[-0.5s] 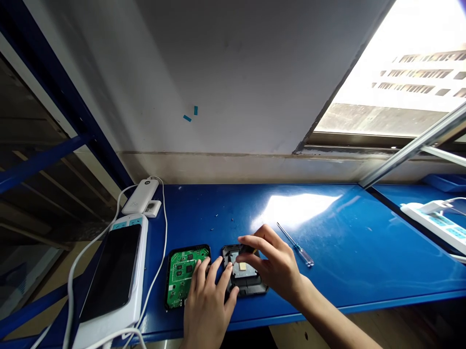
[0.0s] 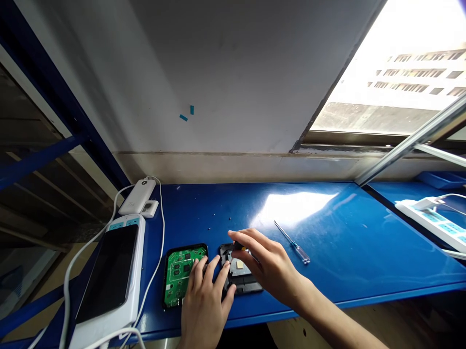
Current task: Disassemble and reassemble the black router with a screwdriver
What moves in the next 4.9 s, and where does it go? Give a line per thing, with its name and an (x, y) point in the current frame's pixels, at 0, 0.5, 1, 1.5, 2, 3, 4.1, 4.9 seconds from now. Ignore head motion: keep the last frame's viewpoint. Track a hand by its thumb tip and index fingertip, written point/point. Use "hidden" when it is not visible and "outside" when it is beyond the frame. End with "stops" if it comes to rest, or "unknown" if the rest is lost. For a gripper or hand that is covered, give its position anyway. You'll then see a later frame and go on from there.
yellow and black screwdriver: (236, 248) (233, 253) (244, 253) (271, 250) (272, 241) (284, 244) stops
router half with green circuit board: (183, 275) (183, 275) (183, 275) (183, 275) (183, 275) (216, 272) (220, 271) (217, 268)
left hand: (226, 279)/(229, 263) (225, 279)/(228, 265) (224, 279)/(228, 264) (224, 279)/(227, 263) (247, 270)/(244, 259) (209, 300)/(205, 244) (211, 304)/(204, 246) (207, 299)/(197, 243)
right hand: (236, 252)/(227, 235) (236, 254)/(220, 248) (246, 254)/(240, 234) (262, 226)/(261, 223) (266, 228)/(265, 221) (242, 307)/(229, 264) (250, 287)/(233, 261) (243, 270)/(222, 245)

